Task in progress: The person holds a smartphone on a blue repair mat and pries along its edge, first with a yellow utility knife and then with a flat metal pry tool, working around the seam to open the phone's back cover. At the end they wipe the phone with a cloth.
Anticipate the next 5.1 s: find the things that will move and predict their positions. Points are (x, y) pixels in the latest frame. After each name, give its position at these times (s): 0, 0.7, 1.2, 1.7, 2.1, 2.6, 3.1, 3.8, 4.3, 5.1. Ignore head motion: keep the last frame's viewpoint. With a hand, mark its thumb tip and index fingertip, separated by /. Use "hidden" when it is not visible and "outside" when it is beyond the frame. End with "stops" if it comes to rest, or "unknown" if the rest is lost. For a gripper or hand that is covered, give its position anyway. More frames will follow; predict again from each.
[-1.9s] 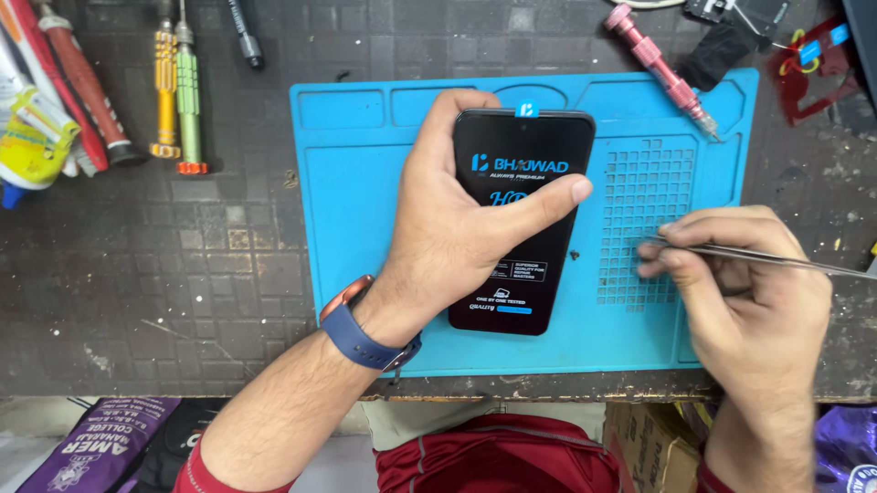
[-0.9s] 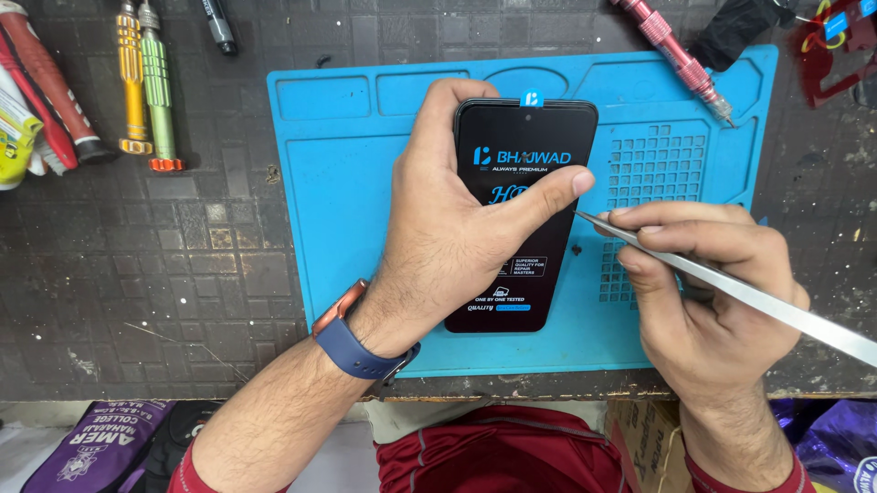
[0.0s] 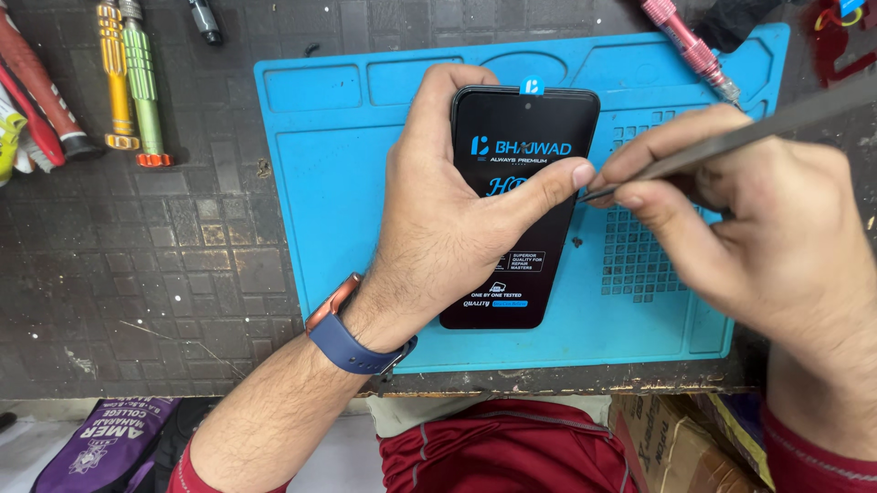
black smartphone with printed screen film: (514, 208) (510, 211) (511, 210) (518, 216) (521, 222) (529, 225) (532, 226) (538, 230) (543, 236) (558, 250)
metal tweezers: (726, 141) (663, 88) (675, 104) (721, 142) (726, 246) (729, 252) (724, 279) (691, 351) (674, 345) (641, 357)
left hand: (584, 170)/(504, 94) (581, 179)/(499, 94) (575, 187)/(500, 104) (581, 181)/(514, 111) (580, 189)/(511, 136) (588, 190)/(519, 138) (594, 192)/(520, 139) (604, 187)/(529, 136) (599, 198)/(527, 153) (619, 207)/(549, 155)
right hand: (622, 186)/(636, 160) (618, 160)/(599, 155) (623, 167)/(613, 147) (626, 194)/(637, 165) (624, 234)/(661, 214) (633, 240)/(674, 216) (617, 257)/(668, 227) (615, 273)/(662, 277) (600, 268)/(650, 280) (602, 266)/(629, 291)

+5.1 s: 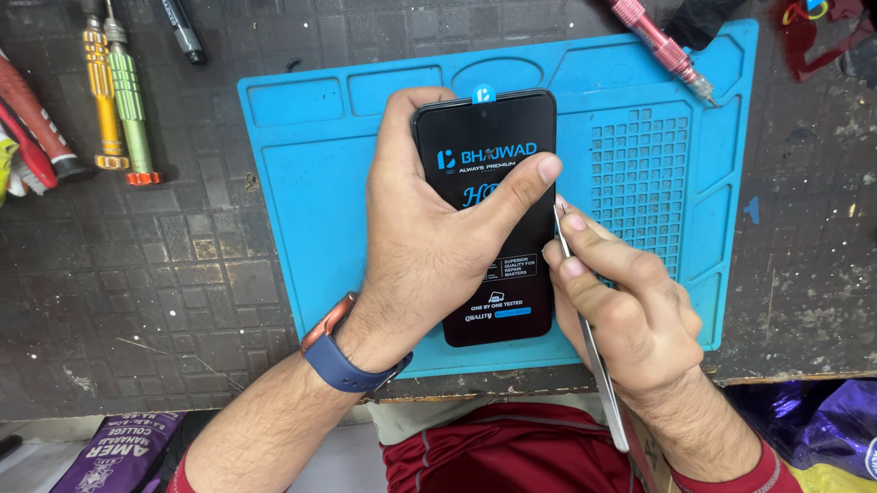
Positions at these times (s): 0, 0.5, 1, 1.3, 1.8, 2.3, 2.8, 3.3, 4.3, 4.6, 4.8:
black smartphone with printed screen film: (491, 216) (498, 235) (490, 218) (492, 220) (495, 224) (500, 222) (498, 224) (519, 210) (446, 262) stops
metal tweezers: (589, 333) (701, 312) (711, 309) (724, 255) (623, 171) (593, 172) (594, 175) (629, 160) (410, 247) (410, 251) (418, 260)
left hand: (552, 164)/(475, 111) (557, 181)/(481, 131) (550, 168)/(474, 112) (551, 175)/(478, 115) (552, 188)/(472, 133) (556, 193)/(481, 141) (558, 205)/(496, 138) (543, 232)/(537, 192) (406, 266)/(410, 234) (410, 277)/(416, 239) (420, 283)/(423, 242)
right hand: (547, 237)/(572, 261) (617, 230)/(666, 220) (604, 253)/(638, 241) (635, 231)/(639, 223) (567, 231)/(568, 215) (568, 230)/(564, 214) (569, 232)/(558, 211) (609, 226)/(612, 204) (461, 267)/(481, 240) (460, 273)/(461, 237) (466, 277)/(458, 240)

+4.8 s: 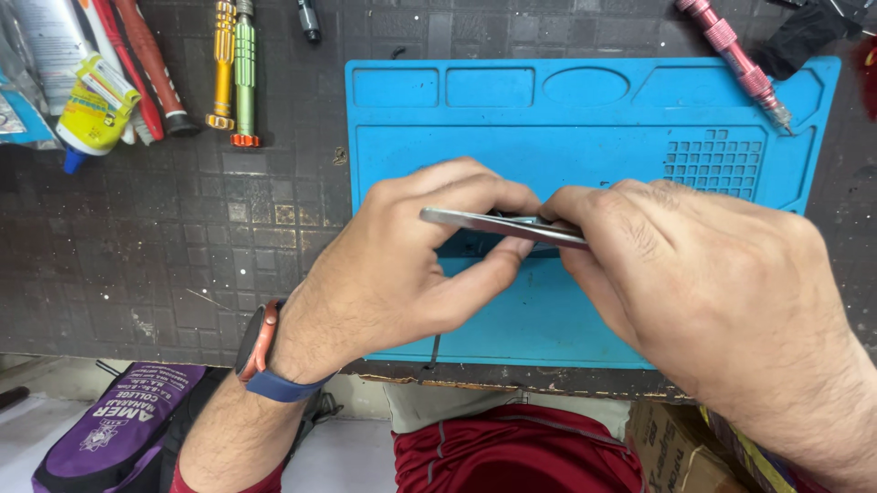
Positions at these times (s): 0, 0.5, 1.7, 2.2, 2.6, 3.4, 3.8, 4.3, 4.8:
black smartphone with printed screen film: (548, 236) (543, 248) (550, 239) (552, 250) (551, 253) (551, 264) (553, 264) (553, 260) (553, 251)
metal tweezers: (518, 229) (537, 233) (615, 333) (605, 355) (571, 365) (579, 375) (607, 377) (664, 406) (707, 380)
left hand: (521, 255)/(532, 207) (489, 266)/(512, 235) (488, 268)/(465, 253) (482, 270)/(466, 262) (482, 272)/(466, 264) (487, 279)/(467, 273) (498, 275)/(474, 268) (493, 270)/(476, 264) (486, 254)/(479, 246)
right hand: (572, 256)/(578, 207) (560, 263)/(577, 232) (562, 316)/(612, 288) (544, 331)/(608, 308) (516, 329)/(576, 328) (528, 327)/(586, 341) (549, 324)/(615, 331) (638, 395)/(697, 381) (679, 367)/(713, 335)

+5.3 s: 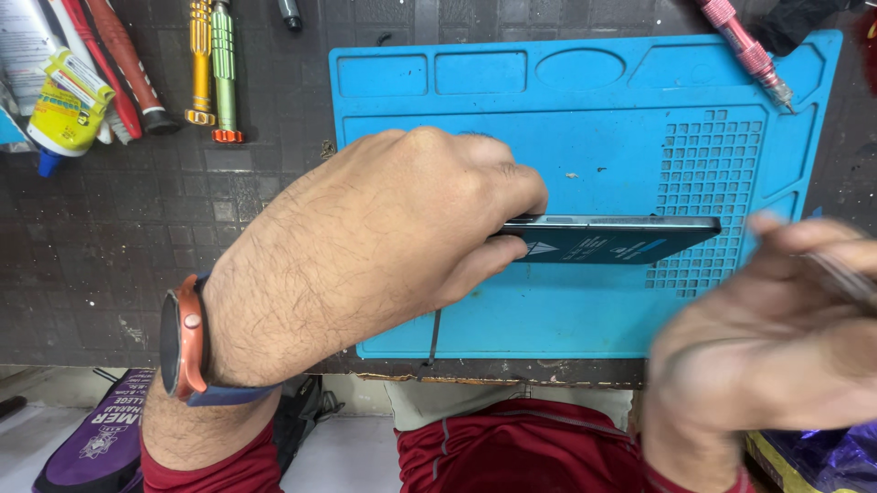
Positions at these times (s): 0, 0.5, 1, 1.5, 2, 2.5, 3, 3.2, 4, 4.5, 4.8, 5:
black smartphone with printed screen film: (570, 236) (600, 245) (579, 245) (582, 267) (577, 259) (568, 227) (532, 202) (517, 186) (519, 196) (532, 199) stops
metal tweezers: (843, 278) (676, 277) (648, 328) (650, 334) (648, 343) (645, 252) (695, 259) (655, 261) (642, 259) (626, 256) (630, 259) (633, 261)
left hand: (515, 261)/(505, 219) (547, 251)/(559, 214) (537, 258)/(529, 230) (535, 274)/(527, 248) (540, 269)/(536, 242) (545, 234)/(536, 151) (576, 230)/(574, 174) (551, 205)/(545, 186) (556, 212)/(545, 188) (568, 218)/(562, 187) (563, 218)/(554, 198) (557, 222)/(548, 199)
right hand: (770, 288)/(801, 258) (634, 257)/(649, 210) (578, 264)/(594, 232) (571, 285)/(596, 246) (571, 272)/(599, 242) (588, 247)/(609, 215) (616, 254)/(603, 227) (600, 250)/(584, 223) (583, 253)/(586, 239) (590, 250)/(595, 237) (596, 252)/(598, 242) (596, 254)/(598, 244)

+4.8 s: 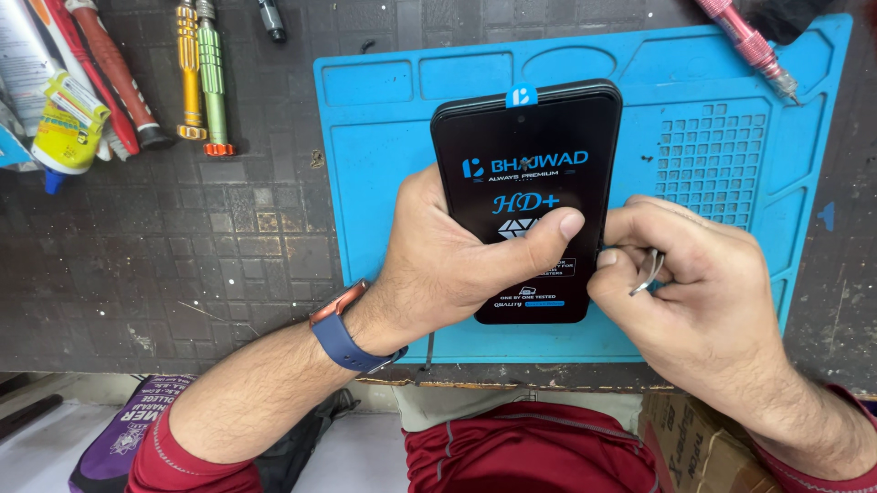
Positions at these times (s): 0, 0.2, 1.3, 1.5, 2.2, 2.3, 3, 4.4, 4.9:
black smartphone with printed screen film: (529, 203) (527, 203) (531, 231) (537, 231) (625, 244) (623, 244) (621, 214) (630, 193) (629, 194)
metal tweezers: (651, 268) (654, 271) (670, 322) (674, 333) (652, 287) (656, 286) (671, 274) (744, 244) (742, 252)
left hand: (570, 224)/(559, 201) (562, 228)/(552, 201) (563, 260)/(560, 220) (572, 265)/(571, 219) (564, 264)/(576, 234) (587, 266)/(580, 245) (575, 240)/(542, 238) (554, 231)/(541, 228) (549, 234)/(538, 232)
right hand: (611, 260)/(613, 249) (610, 262)/(612, 251) (607, 291)/(618, 269) (625, 283)/(640, 252) (686, 269)/(665, 215) (675, 265)/(656, 214) (665, 220)/(647, 189) (728, 233)/(726, 239) (723, 238)/(723, 247)

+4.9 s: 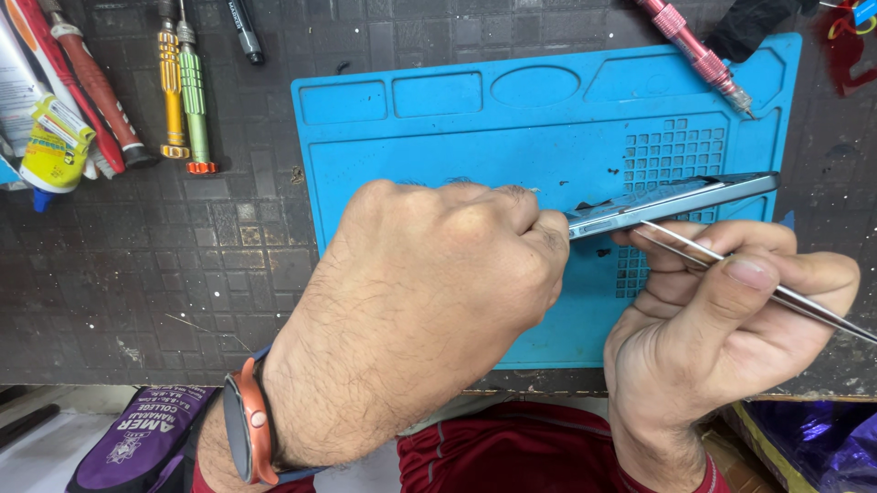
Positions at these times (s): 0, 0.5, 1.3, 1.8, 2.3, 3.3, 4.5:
metal tweezers: (767, 286) (759, 290) (737, 293) (731, 319) (760, 307) (774, 311) (793, 297)
left hand: (519, 264)/(503, 262) (516, 261)/(501, 258) (516, 268)/(505, 258) (515, 271)/(504, 261) (527, 265)/(504, 266) (546, 262)/(509, 266) (545, 270)/(514, 268)
right hand: (744, 269)/(741, 277) (742, 268)/(741, 272) (723, 273)/(723, 277) (698, 290)/(706, 291) (730, 288)/(725, 291) (736, 280)/(737, 287) (742, 273)/(754, 272)

